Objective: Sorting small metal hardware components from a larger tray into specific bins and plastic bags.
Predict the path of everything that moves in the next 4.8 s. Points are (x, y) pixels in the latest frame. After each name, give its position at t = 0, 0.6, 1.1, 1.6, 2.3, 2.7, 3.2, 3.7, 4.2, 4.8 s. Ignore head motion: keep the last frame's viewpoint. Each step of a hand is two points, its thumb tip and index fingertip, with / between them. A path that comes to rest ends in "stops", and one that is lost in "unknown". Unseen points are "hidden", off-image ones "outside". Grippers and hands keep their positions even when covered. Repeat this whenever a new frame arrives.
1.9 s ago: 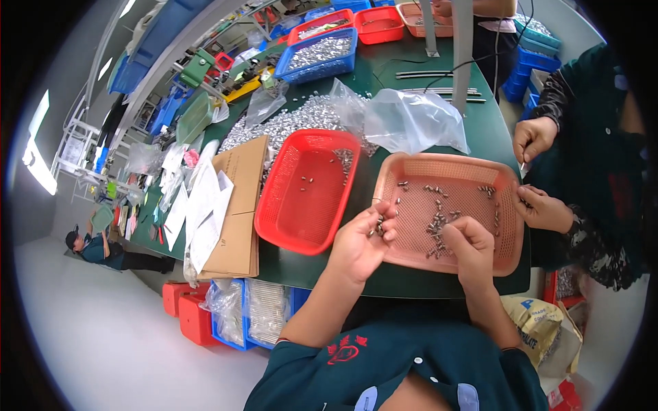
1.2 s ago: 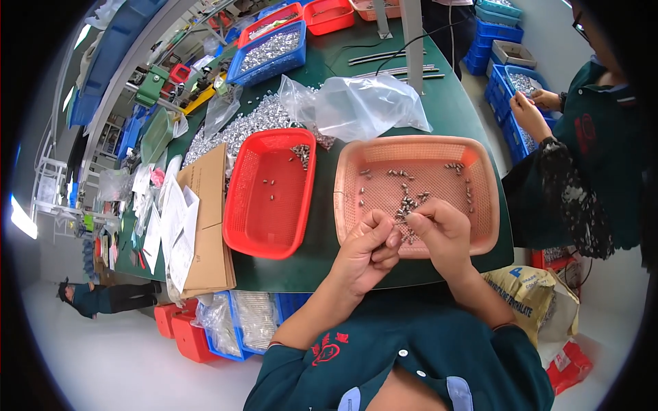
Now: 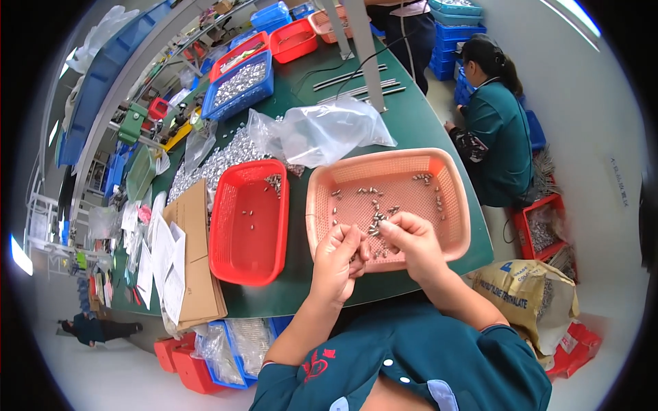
thin metal pin: (374, 228) (378, 228) (364, 241) (372, 234) (381, 226) (372, 235) (369, 246) (379, 228) (375, 236) (372, 243)
left hand: (353, 228)/(360, 236) (346, 228)/(361, 232) (347, 230)/(358, 236) (355, 231)/(363, 245) (349, 235)/(356, 229) (352, 241)/(356, 238) (357, 245)/(362, 243) (357, 235)/(360, 235) (354, 235)/(357, 235) (360, 236)/(361, 238)
right hand: (383, 228)/(383, 233) (389, 227)/(397, 227) (376, 240)/(380, 236) (374, 244)/(380, 240) (393, 222)/(401, 222) (381, 233)/(384, 234) (380, 244)/(386, 241) (384, 229)/(386, 233) (385, 235)/(390, 230) (384, 239)/(390, 236)

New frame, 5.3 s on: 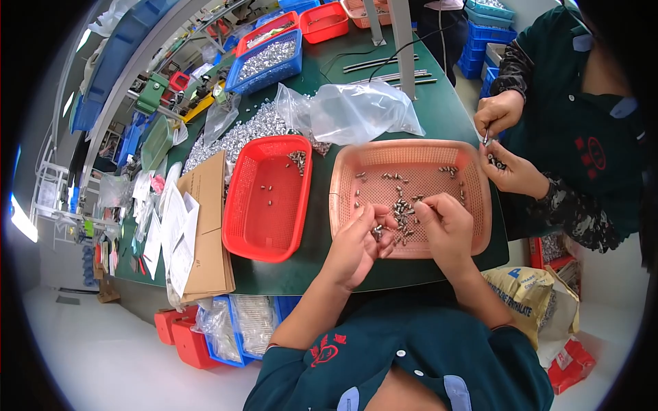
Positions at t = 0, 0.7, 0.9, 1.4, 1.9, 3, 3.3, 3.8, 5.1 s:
thin metal pin: (412, 207) (393, 227) (392, 227) (400, 218) (407, 210) (385, 226) (387, 223) (388, 215) (384, 223)
handful of small metal parts: (377, 232) (385, 237) (382, 242) (385, 246) (374, 235) (374, 246) (377, 241) hidden (375, 238)
left hand: (377, 211)/(386, 213) (381, 220)/(385, 213) (382, 221)/(386, 216) (387, 212)/(398, 217) (371, 220)/(381, 211) (375, 218)/(384, 200) (376, 212)/(383, 195) (374, 204)/(379, 217) (374, 210)/(385, 203)
right hand: (417, 208)/(422, 209) (401, 228)/(407, 224) (401, 229)/(407, 225) (399, 226)/(400, 227) (417, 212)/(424, 211) (397, 228)/(401, 222) (394, 222)/(396, 224) (396, 210)/(399, 214) (396, 222)/(400, 220)

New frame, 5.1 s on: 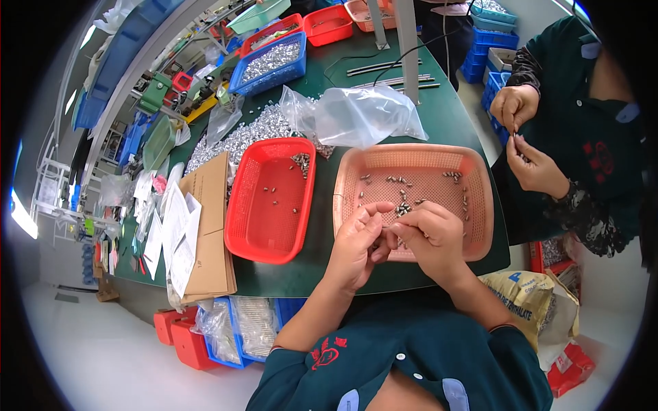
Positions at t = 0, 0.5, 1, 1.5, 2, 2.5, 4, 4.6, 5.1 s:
thin metal pin: (388, 227) (392, 226) (396, 227) (396, 227) (399, 235) (412, 212) (399, 218) (402, 225) (427, 214)
left hand: (378, 214)/(389, 207) (380, 213)/(393, 213) (385, 222)/(385, 224) (386, 223)/(392, 224) (393, 238)/(394, 231) (306, 194)/(313, 198) (390, 220)/(392, 195) (400, 230)/(398, 216) (331, 155)/(339, 146)
right hand: (400, 226)/(404, 224) (402, 224)/(406, 222) (403, 222)/(407, 225) (404, 220)/(404, 224) (405, 230)/(406, 234) (416, 213)/(418, 218) (409, 218)/(414, 215) (407, 225)/(411, 227) (431, 216)/(434, 221)

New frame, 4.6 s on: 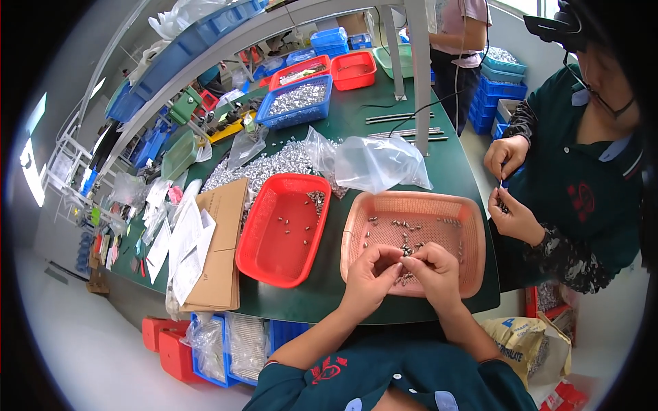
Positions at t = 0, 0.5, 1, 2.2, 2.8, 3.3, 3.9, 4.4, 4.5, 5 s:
clear plastic bag: (379, 163) (379, 163) (384, 167) (403, 176) (396, 177) (374, 161) (373, 162) (391, 178) (389, 170) (389, 170)
thin metal pin: (401, 261) (425, 253) (414, 262) (412, 268) (415, 266) (419, 263) (410, 263) (408, 268) (409, 269) (412, 254)
left hand: (399, 265)/(398, 253) (344, 194)/(352, 187) (398, 172)/(400, 173) (423, 184)/(430, 176) (418, 180)/(418, 176) (406, 163)/(408, 161) (390, 152)/(396, 154) (401, 181)/(388, 185) (407, 165)/(395, 177) (373, 234)/(381, 237)
right hand: (406, 261)/(409, 263) (427, 255)/(430, 259) (421, 263)/(423, 265) (419, 270)/(422, 269) (421, 269)/(425, 269) (424, 264)/(427, 264) (414, 264)/(418, 266) (413, 267)/(415, 269) (416, 267)/(418, 269) (416, 255)/(416, 258)

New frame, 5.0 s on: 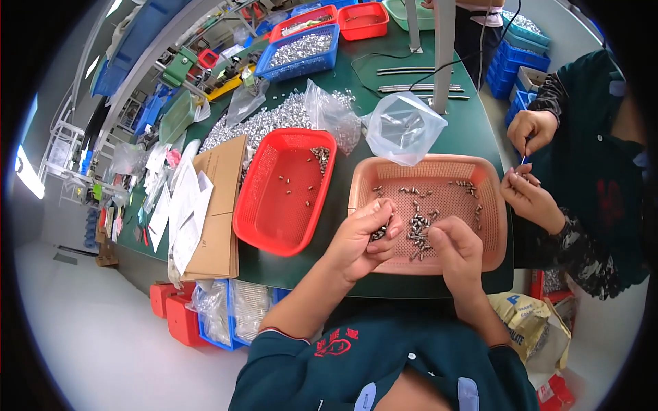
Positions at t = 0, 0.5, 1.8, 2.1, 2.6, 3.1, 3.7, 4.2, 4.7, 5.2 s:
thin metal pin: (427, 231) (414, 239) (423, 229) (415, 235) (414, 244) (429, 223) (424, 227) (424, 232) stops
handful of small metal parts: (377, 233) (393, 249) (391, 248) (395, 251) (397, 253) (393, 242) (392, 257) (393, 261) (392, 256) (390, 251)
left hand: (384, 206)/(394, 209) (392, 225)/(403, 231) (393, 219)/(411, 228) (392, 220)/(405, 230) (400, 226)/(408, 233) (391, 219)/(407, 223) (402, 231)/(411, 228) (405, 232)/(414, 228) (403, 234)/(409, 229) (397, 222)/(401, 230)
right hand: (431, 233)/(431, 235) (423, 239)/(424, 240) (429, 231)/(432, 235) (426, 236)/(428, 239) (429, 239)/(431, 242) (441, 223)/(446, 226) (432, 226)/(431, 233) (433, 228)/(431, 234) (435, 226)/(437, 234) (428, 231)/(430, 234)

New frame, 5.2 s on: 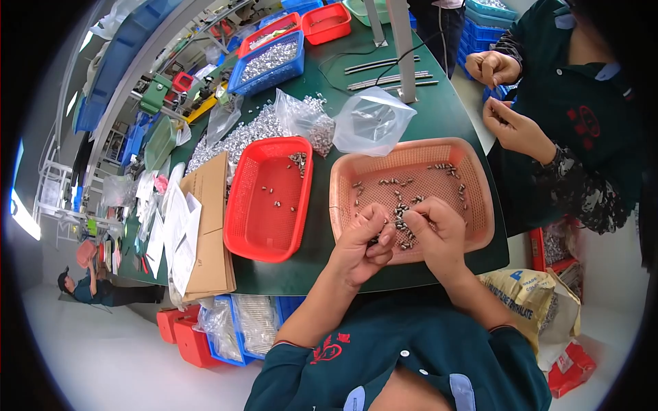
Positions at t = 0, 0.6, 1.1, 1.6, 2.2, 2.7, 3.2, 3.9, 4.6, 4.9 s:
thin metal pin: (401, 217) (397, 216) (410, 214) (392, 229) (405, 219) (399, 220) (416, 207) (402, 214) (402, 207) (405, 204)
left hand: (377, 210)/(382, 218) (385, 210)/(390, 219) (374, 213)/(385, 214) (382, 215)/(388, 222) (387, 216)/(392, 216) (393, 220)/(392, 226) (375, 206)/(389, 219) (373, 203)/(382, 217) (375, 203)/(391, 213) (373, 215)/(387, 212)
right hand: (408, 215)/(411, 217) (403, 217)/(404, 223) (419, 213)/(425, 215) (404, 228)/(410, 227) (410, 216)/(416, 223) (403, 219)/(408, 230) (421, 207)/(421, 218) (408, 214)/(412, 221) (405, 206)/(403, 216) (417, 200)/(421, 207)

